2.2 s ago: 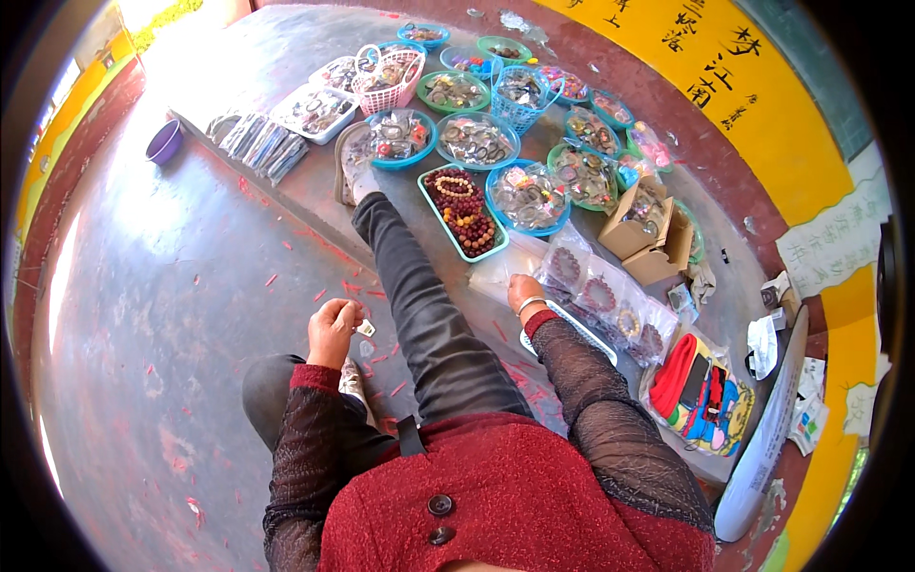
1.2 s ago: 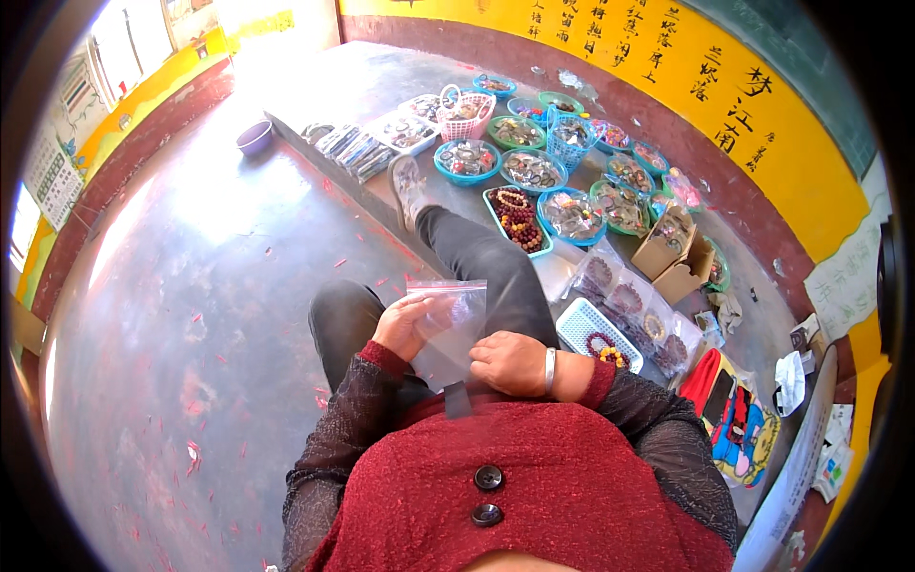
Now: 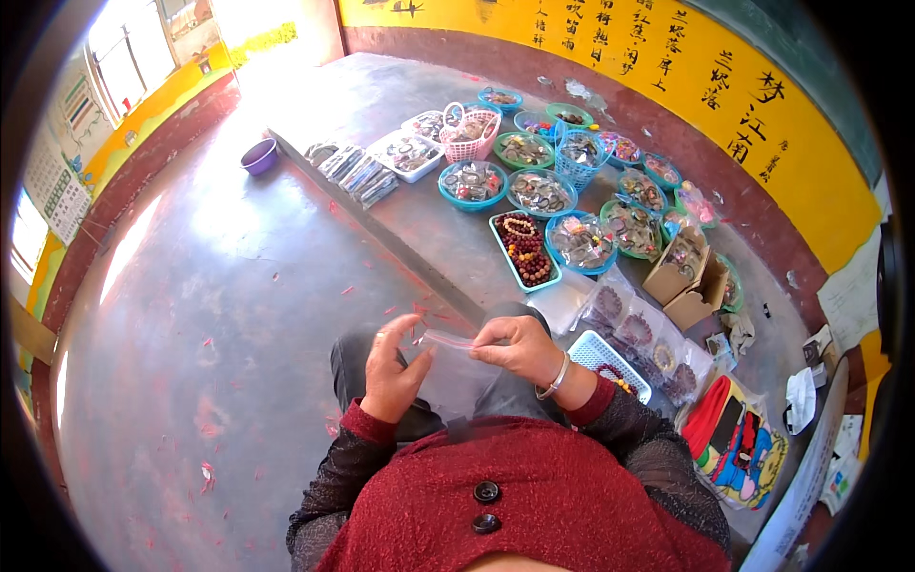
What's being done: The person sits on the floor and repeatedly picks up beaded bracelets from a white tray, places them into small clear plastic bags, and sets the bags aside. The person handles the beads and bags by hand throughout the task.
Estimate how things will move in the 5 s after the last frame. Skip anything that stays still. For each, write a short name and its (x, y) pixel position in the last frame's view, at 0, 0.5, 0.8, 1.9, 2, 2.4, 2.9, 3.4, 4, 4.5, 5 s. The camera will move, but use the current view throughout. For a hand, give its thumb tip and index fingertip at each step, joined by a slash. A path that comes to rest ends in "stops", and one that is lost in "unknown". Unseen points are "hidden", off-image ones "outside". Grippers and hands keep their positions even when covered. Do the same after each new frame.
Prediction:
clear plastic zip bag: (452, 369) (455, 341) (476, 346) (504, 366) (503, 364) (496, 357) (505, 370) (500, 340) (516, 342) (495, 336) (498, 346)
left hand: (430, 351)/(420, 323) (456, 336)/(455, 307) (469, 335)/(475, 331) (501, 355)/(495, 354) (502, 354)/(496, 352) (494, 355)/(501, 349) (501, 371)/(511, 345) (492, 364)/(496, 333) (496, 348)/(491, 345) (469, 336)/(465, 336) (472, 345)/(468, 345)
right hand: (476, 354)/(478, 351) (474, 339)/(483, 339) (489, 344)/(495, 342) (529, 363)/(531, 349) (526, 363)/(528, 351) (518, 355)/(520, 348) (515, 375)/(509, 367) (496, 371)/(494, 370) (506, 380)/(506, 376) (630, 371)/(630, 373) (606, 395)/(611, 395)

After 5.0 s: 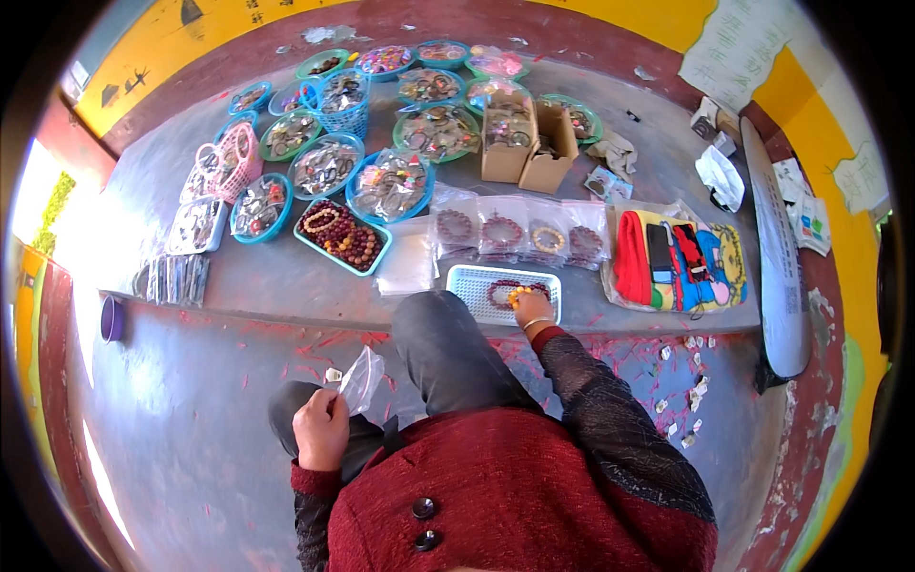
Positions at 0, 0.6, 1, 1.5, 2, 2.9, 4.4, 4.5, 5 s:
clear plastic zip bag: (360, 380) (372, 391) (366, 393) (361, 416) (362, 423) (343, 423) (350, 380) (345, 378) (325, 377)
yellow bead bracelet: (523, 296) (513, 268) (466, 276) (375, 382) (370, 406) hidden (368, 387) (366, 390) (367, 397)
left hand: (337, 400)/(335, 401) (350, 404)/(348, 406) (347, 407)/(345, 409) (354, 402)/(351, 403) (363, 404)/(362, 404) (343, 420)/(352, 414) (358, 392)/(366, 380) (361, 395)/(365, 378) (353, 388)/(368, 373)
right hand: (514, 305)/(520, 300) (539, 251)/(511, 248) (482, 255)/(453, 259) (396, 382)/(370, 364) (392, 395)/(379, 392) (406, 389)/(371, 356) (388, 368)/(379, 365) (389, 368)/(377, 363) (391, 366)/(374, 353)

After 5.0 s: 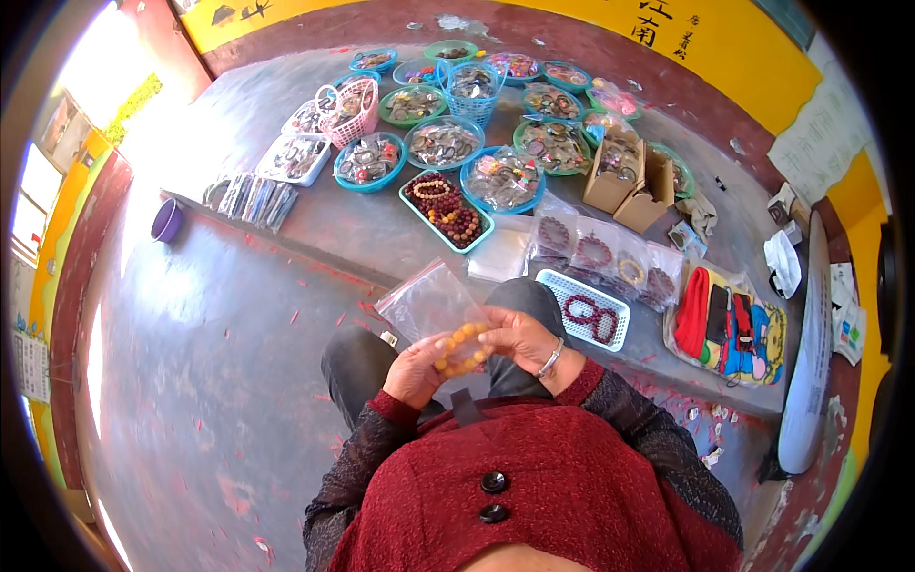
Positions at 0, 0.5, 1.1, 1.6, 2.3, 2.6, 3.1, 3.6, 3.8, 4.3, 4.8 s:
clear plastic zip bag: (435, 317) (452, 305) (572, 268) (669, 267) stops
yellow bead bracelet: (463, 350) (481, 330) (596, 302) (669, 277) (661, 277) stops
left hand: (443, 342)/(460, 333) (442, 327)/(462, 319) (413, 312)/(426, 314) (413, 347)/(423, 352) (422, 349)/(430, 355) (425, 350)/(433, 356) (429, 354)/(435, 369) (402, 305)/(406, 306) (388, 275)/(391, 279) (392, 280)/(392, 282) (397, 283)/(397, 286)
right hand: (485, 333)/(470, 317) (491, 319)/(475, 310) (604, 301)/(592, 290) (674, 277)/(670, 276) (671, 286)/(664, 287) (661, 309)/(657, 310) (583, 327)/(579, 325) (527, 290)/(527, 284) (509, 282)/(514, 270) (507, 273)/(508, 274) (516, 266)/(516, 269)

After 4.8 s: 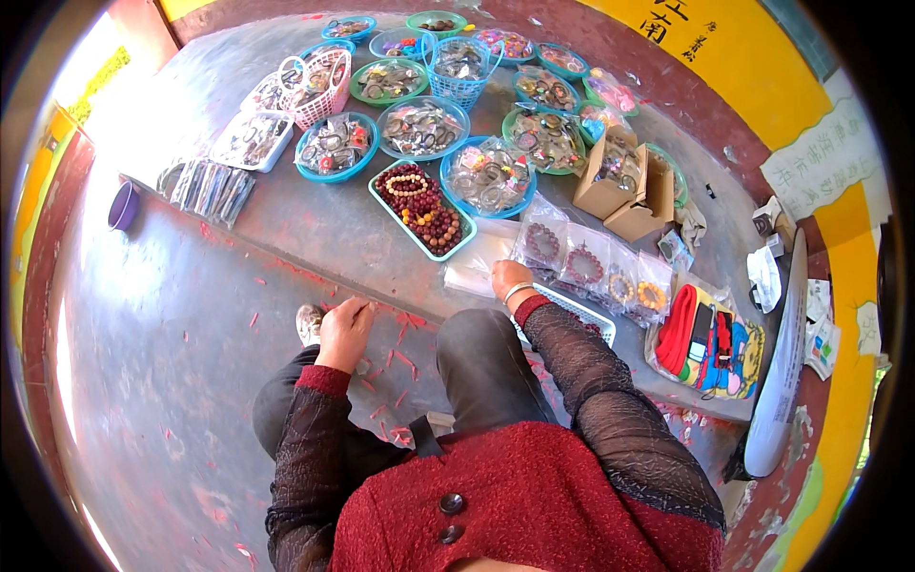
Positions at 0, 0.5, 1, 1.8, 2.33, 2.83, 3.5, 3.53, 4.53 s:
clear plastic zip bag: (482, 260) (481, 262) (417, 330) (432, 366) (435, 365) (429, 381) (421, 391) (421, 391) (411, 394)
left hand: (368, 308)/(367, 308) (381, 304)/(380, 308) (373, 287)/(409, 297) (418, 343)/(430, 335) (422, 347)/(431, 337) (426, 353)/(429, 341) (429, 356)/(428, 335) (427, 355)/(427, 335) (411, 340)/(409, 337)
right hand: (496, 272)/(496, 274) (498, 273)/(499, 272) (458, 392)/(455, 382) (470, 343)/(469, 333) (468, 347)/(469, 343) (460, 359)/(464, 354) (443, 362)/(459, 354) (442, 362)/(457, 354) (432, 370)/(430, 362)

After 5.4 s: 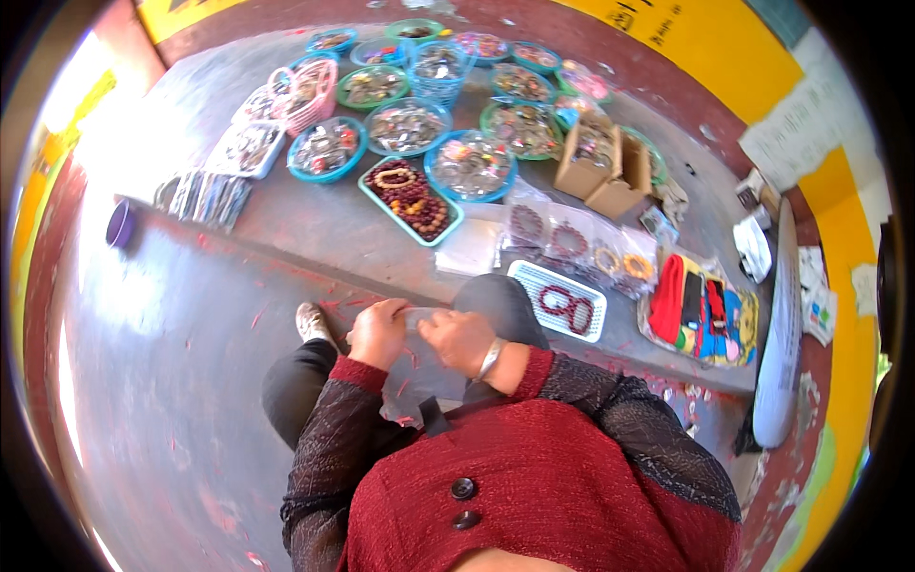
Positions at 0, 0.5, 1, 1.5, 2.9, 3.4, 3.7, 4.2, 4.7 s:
clear plastic zip bag: (417, 357) (407, 344) (405, 343) (408, 342) (417, 359) stops
dark red bead bracelet: (556, 300) (556, 300) (556, 300) (549, 304) (421, 315) (420, 325) (424, 323) (410, 325) (409, 319)
left hand: (402, 311)/(404, 302) (386, 309)/(388, 298) (382, 306)/(384, 299) (387, 307)/(388, 300) (403, 310)/(402, 309) (405, 310)/(407, 313) (414, 315)/(415, 316) (412, 310)/(415, 309) (413, 301)/(419, 303)
right hand: (435, 338)/(431, 332) (499, 287)/(495, 278) (553, 315)/(560, 293) (554, 314)/(556, 303) (455, 299)/(434, 287) (456, 311)/(432, 305) (449, 316)/(439, 310) (431, 319)/(421, 313) (436, 312)/(427, 308)

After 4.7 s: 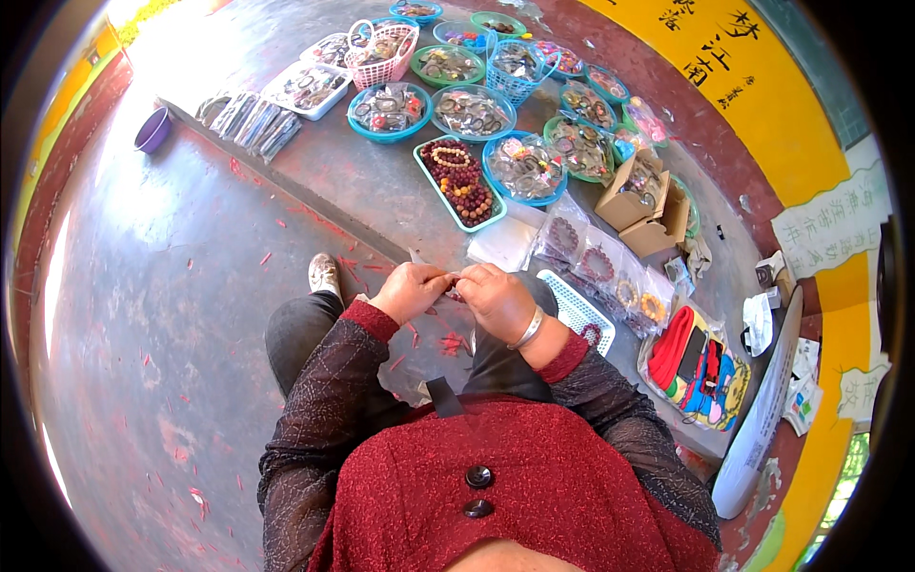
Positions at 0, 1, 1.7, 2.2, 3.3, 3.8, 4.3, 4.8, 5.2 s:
clear plastic zip bag: (433, 340) (454, 299) (474, 260) (451, 219) (477, 257) (639, 272) (619, 281) stops
dark red bead bracelet: (453, 290) (447, 279) (477, 293) (467, 257) (503, 290) (638, 290) (617, 290) stops
left hand: (446, 277)/(449, 282) (435, 259)/(446, 265) (437, 275)/(453, 238) (448, 263)/(463, 245) (400, 228)/(430, 218) (397, 233)/(420, 236) (409, 238)/(428, 244) (417, 242)/(435, 247) (421, 246)/(436, 251)
right hand: (469, 294)/(461, 288) (488, 284)/(490, 276) (538, 210)/(529, 213) (525, 256)/(503, 253) (527, 279)/(506, 266) (654, 290)/(648, 287) (634, 295)/(627, 295) (625, 308)/(620, 307) (582, 332)/(584, 337)

